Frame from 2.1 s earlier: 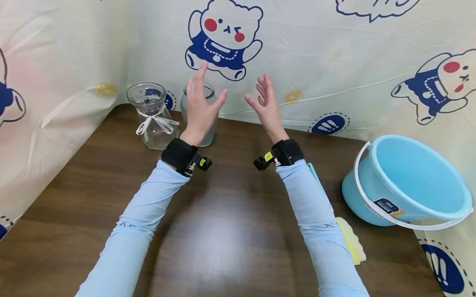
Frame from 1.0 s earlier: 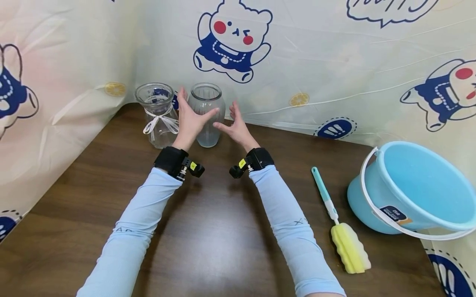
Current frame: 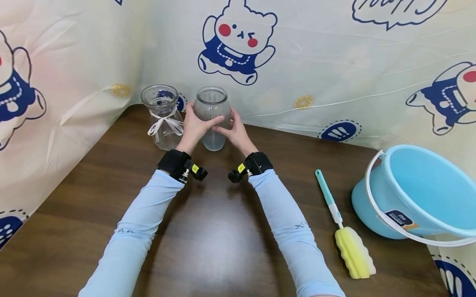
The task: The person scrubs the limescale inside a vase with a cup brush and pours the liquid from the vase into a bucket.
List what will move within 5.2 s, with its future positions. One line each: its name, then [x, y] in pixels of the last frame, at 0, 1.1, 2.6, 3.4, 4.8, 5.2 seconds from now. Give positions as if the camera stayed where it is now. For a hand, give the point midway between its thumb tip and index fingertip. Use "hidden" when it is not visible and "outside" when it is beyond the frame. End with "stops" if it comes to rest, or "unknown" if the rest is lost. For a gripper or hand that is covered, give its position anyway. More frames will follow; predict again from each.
ribbed gray glass vase: [213, 117] [246, 109] [270, 187] stops
left hand: [199, 108] [235, 103] [258, 186] [261, 190] stops
right hand: [214, 115] [250, 106] [268, 189] [270, 194] [313, 170] [313, 177]

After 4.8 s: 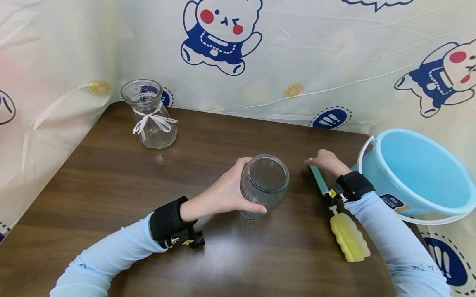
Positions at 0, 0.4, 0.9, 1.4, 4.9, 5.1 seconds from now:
yellow sponge cup brush with teal handle: [335, 212] [335, 212] [334, 210] [344, 207] hidden [300, 149]
right hand: [305, 161] [305, 167] [311, 163] [318, 153] unknown

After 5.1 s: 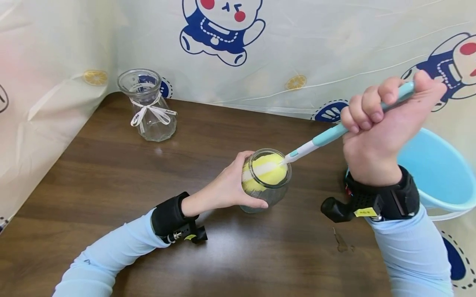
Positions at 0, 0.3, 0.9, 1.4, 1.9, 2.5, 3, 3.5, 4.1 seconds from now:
yellow sponge cup brush with teal handle: [311, 146] [304, 149] [278, 171] [274, 172] [281, 176] [314, 157] [294, 166] [275, 176] [275, 179]
right hand: [396, 90] [376, 96] [306, 129] [294, 136] [306, 134] [435, 115] [375, 151] [301, 153] [295, 154]

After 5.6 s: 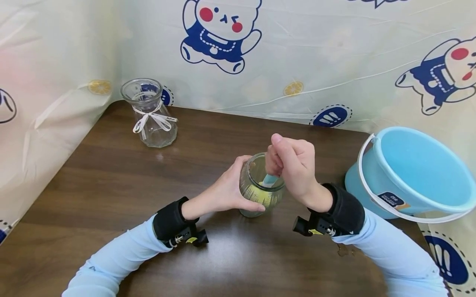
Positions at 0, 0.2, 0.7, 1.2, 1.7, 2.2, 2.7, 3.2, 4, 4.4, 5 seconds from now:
yellow sponge cup brush with teal handle: [269, 181] [268, 184] [275, 164] [276, 146] [269, 145] [267, 169] [270, 169] [287, 142] [285, 146] [274, 165] [275, 167]
right hand: [274, 153] [270, 159] [277, 112] [262, 74] [240, 75] [254, 116] [267, 112] [303, 54] [305, 68] [283, 101] [289, 110]

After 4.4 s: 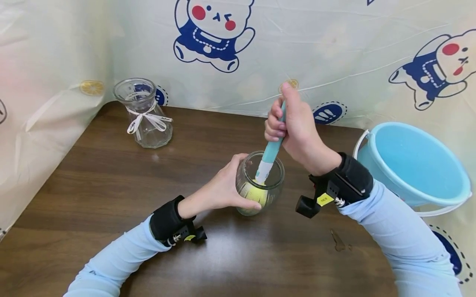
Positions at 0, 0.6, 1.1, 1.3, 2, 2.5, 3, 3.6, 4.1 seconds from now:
yellow sponge cup brush with teal handle: [267, 163] [269, 165] [299, 138] [299, 140] [267, 171] [266, 173] [290, 158] [279, 167] [268, 178]
right hand: [275, 99] [281, 108] [348, 68] [352, 74] [292, 128] [289, 138] [369, 127] [323, 148] [281, 154]

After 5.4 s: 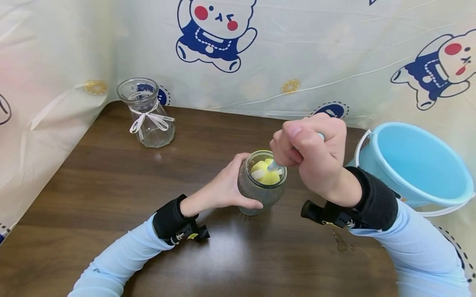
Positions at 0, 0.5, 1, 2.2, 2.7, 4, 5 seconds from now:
yellow sponge cup brush with teal handle: [274, 166] [269, 176] [274, 173] [274, 173] [272, 177] [300, 158] [278, 168]
right hand: [296, 144] [276, 147] [290, 141] [295, 154] [289, 151] [372, 116] [306, 124]

